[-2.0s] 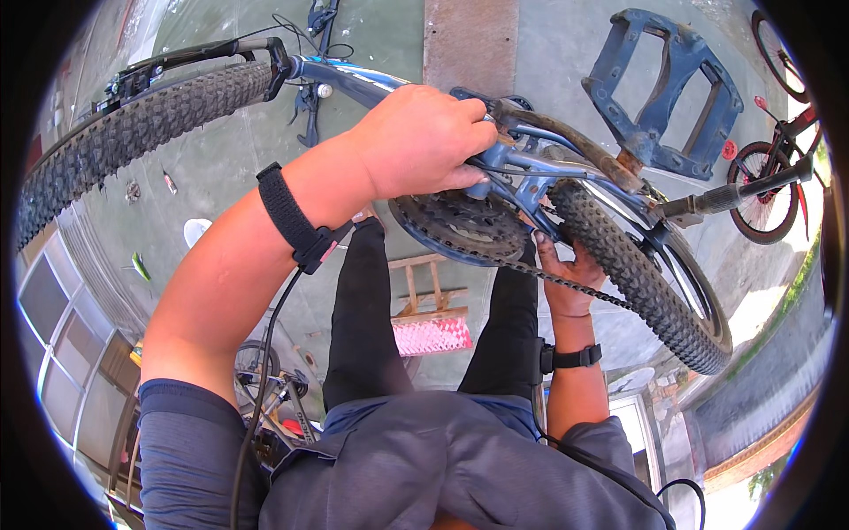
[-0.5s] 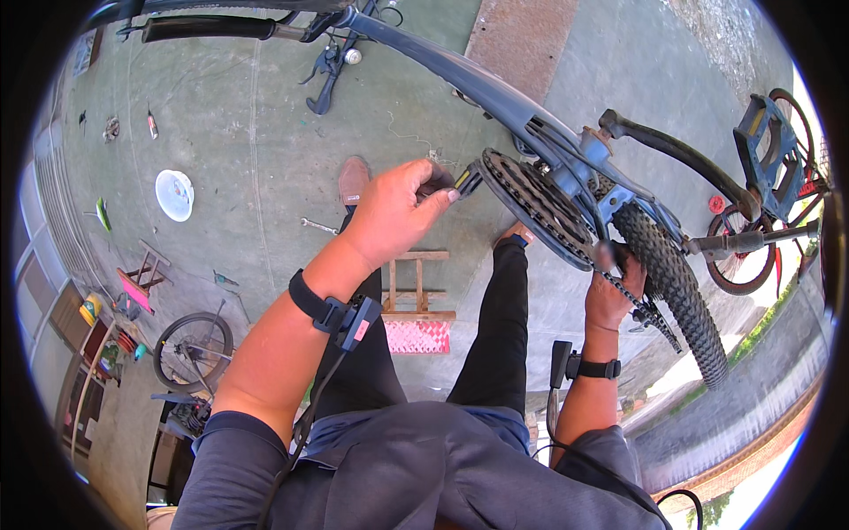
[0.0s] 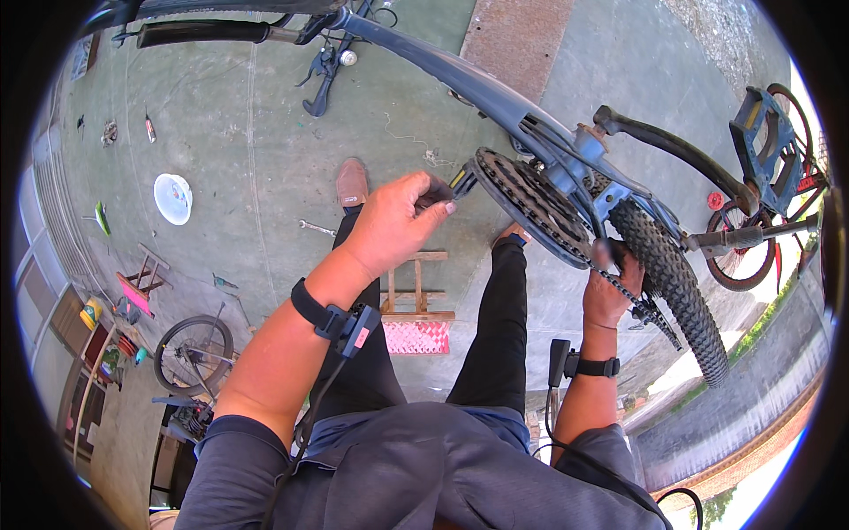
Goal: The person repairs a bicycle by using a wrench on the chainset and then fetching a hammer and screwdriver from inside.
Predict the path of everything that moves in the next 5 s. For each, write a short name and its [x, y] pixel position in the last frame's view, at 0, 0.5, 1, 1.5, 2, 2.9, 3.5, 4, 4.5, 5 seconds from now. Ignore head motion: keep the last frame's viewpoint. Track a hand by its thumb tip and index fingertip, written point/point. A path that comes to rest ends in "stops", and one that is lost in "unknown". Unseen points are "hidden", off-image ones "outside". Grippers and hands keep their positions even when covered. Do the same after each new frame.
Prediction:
left hand: [446, 207]/[443, 198] [451, 212]/[448, 202] [462, 214]/[457, 206] [464, 217]/[457, 208] [468, 216]/[461, 207] [468, 219]/[459, 211] [456, 228]/[446, 219] [475, 312]/[461, 300] [599, 397]/[581, 391] [641, 468]/[637, 453]
right hand: [597, 244]/[612, 242] [595, 243]/[610, 245] [594, 243]/[609, 244] [591, 243]/[608, 243] [589, 244]/[607, 243] [591, 244]/[607, 244] [585, 243]/[608, 239] [571, 284]/[599, 259] [598, 375]/[605, 357] [564, 422]/[570, 406]

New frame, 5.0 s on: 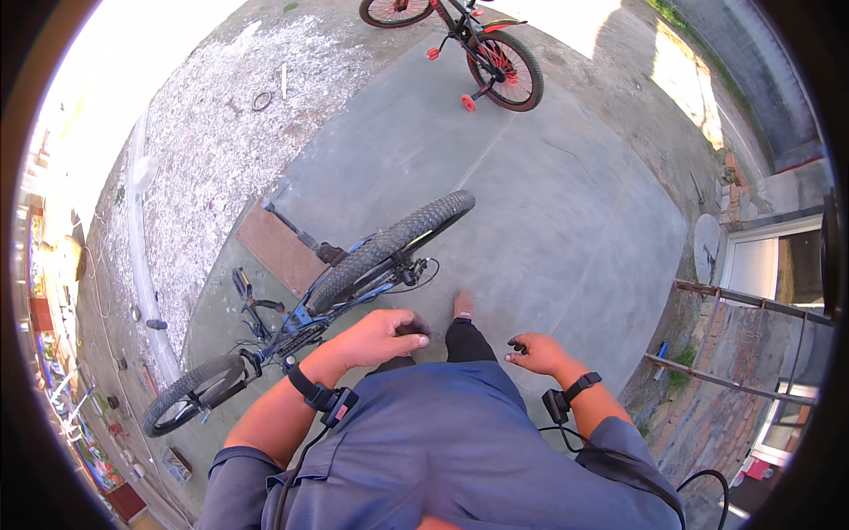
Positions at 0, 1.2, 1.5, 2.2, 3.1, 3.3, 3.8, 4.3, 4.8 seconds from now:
left hand: [425, 340]/[425, 337] [753, 295]/[750, 292] [765, 185]/[766, 194] outside [266, 14]/[268, 16] [233, 40]/[235, 41] [189, 86]/[192, 87] [223, 105]/[223, 110] [245, 114]/[242, 119]
right hand: [508, 358]/[513, 343] [668, 213]/[667, 207] [670, 120]/[667, 113] [553, 4]/[547, 2] outside outside outside/[261, 2] [227, 45]/[228, 49] [225, 51]/[229, 54]

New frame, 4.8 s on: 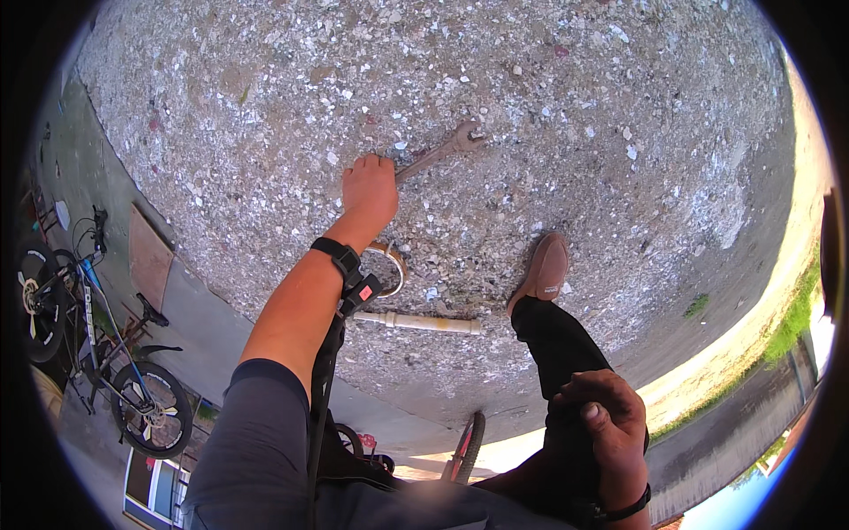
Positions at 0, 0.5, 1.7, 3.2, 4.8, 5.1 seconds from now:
rusty open-end wrench: [422, 163] [296, 379] [155, 492] [166, 466] [70, 357] [77, 340]
left hand: [393, 185]/[388, 168] [310, 415]/[306, 399] [172, 505]/[173, 499] [167, 465]/[166, 458] [57, 350]/[58, 347] [63, 329]/[63, 326]
right hand: [585, 407]/[577, 379] [474, 477]/[475, 449] [126, 469]/[133, 464] [164, 468]/[165, 459] [111, 398]/[115, 390] [106, 381]/[113, 372]

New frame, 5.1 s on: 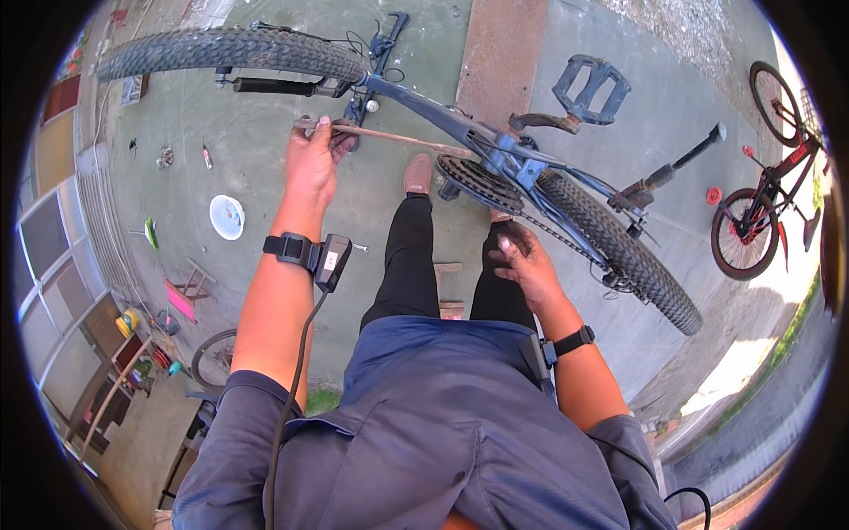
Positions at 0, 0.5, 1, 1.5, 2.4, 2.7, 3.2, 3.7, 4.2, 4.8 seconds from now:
rusty open-end wrench: [387, 136] [415, 137] [434, 149] [445, 162] [464, 176] [469, 176] [468, 171] [448, 158] [418, 135] [331, 170]
left hand: [326, 121]/[326, 122] [372, 105]/[377, 107] [403, 116]/[410, 121] [419, 129]/[429, 133] [428, 130]/[440, 134] [436, 135]/[448, 140] [447, 144]/[458, 148] [423, 127]/[435, 130] [379, 104]/[382, 100] [272, 166]/[275, 153]
right hand: [504, 240]/[505, 227] [498, 210]/[485, 215] [500, 213]/[478, 208] [499, 223]/[480, 216] [509, 227]/[484, 216] unknown

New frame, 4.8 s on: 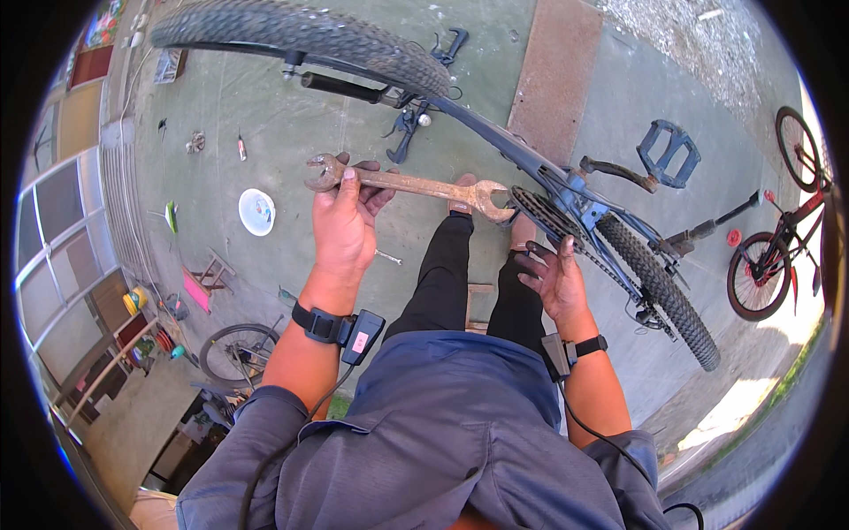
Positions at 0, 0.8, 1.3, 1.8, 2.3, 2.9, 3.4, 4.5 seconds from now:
rusty open-end wrench: [411, 185] [273, 268] [166, 221] [124, 161] [117, 109] [142, 67] [153, 67] [184, 66]
left hand: [349, 171]/[349, 157] [235, 277]/[237, 265] [148, 248]/[155, 236] [116, 191]/[125, 185] [110, 123]/[115, 122] [128, 83]/[132, 86] [135, 89]/[140, 91] [146, 88]/[149, 87]
right hand: [571, 237]/[541, 238] [329, 248]/[341, 242] [180, 175]/[186, 175] [128, 114]/[133, 116] [120, 104]/[123, 110] [140, 72]/[143, 74] [151, 71]/[152, 73] [180, 71]/[185, 65]

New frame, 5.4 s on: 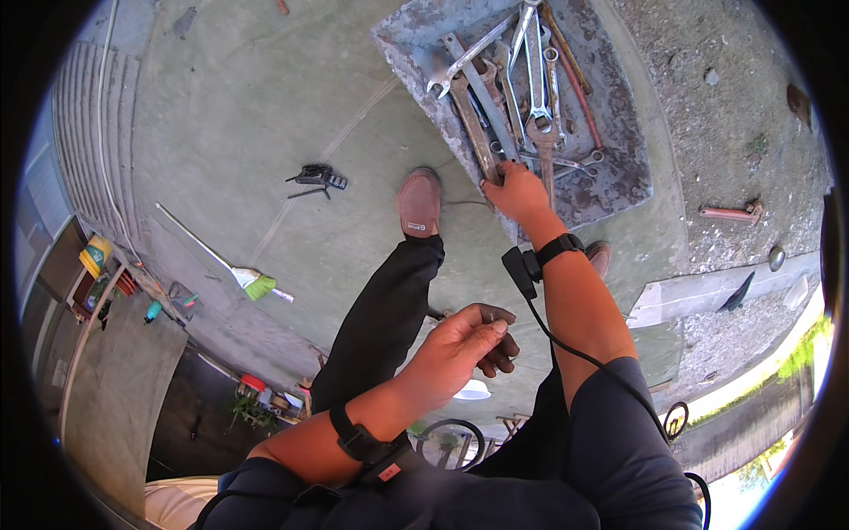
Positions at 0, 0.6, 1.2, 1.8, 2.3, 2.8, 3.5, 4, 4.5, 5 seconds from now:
larger rusty open-end wrench: [474, 130] [575, 327] outside [577, 524] [564, 511] [543, 517] [554, 509] [577, 483] [585, 451] [584, 447]
left hand: [496, 324]/[511, 323] [509, 323]/[514, 315] [626, 523]/[630, 506] [548, 525]/[553, 514] [552, 508]/[553, 501] [546, 510]/[547, 505] [566, 499]/[566, 492] [584, 472]/[581, 472] [587, 448]/[586, 447] [589, 441]/[588, 441]
right hand: [487, 184]/[503, 172] [564, 357]/[579, 341] outside/[589, 518] [501, 526]/[507, 514] [492, 510]/[494, 504] [522, 514]/[523, 507] [545, 506]/[547, 500] [572, 484]/[572, 477] [576, 472]/[574, 465] [580, 470]/[577, 463]

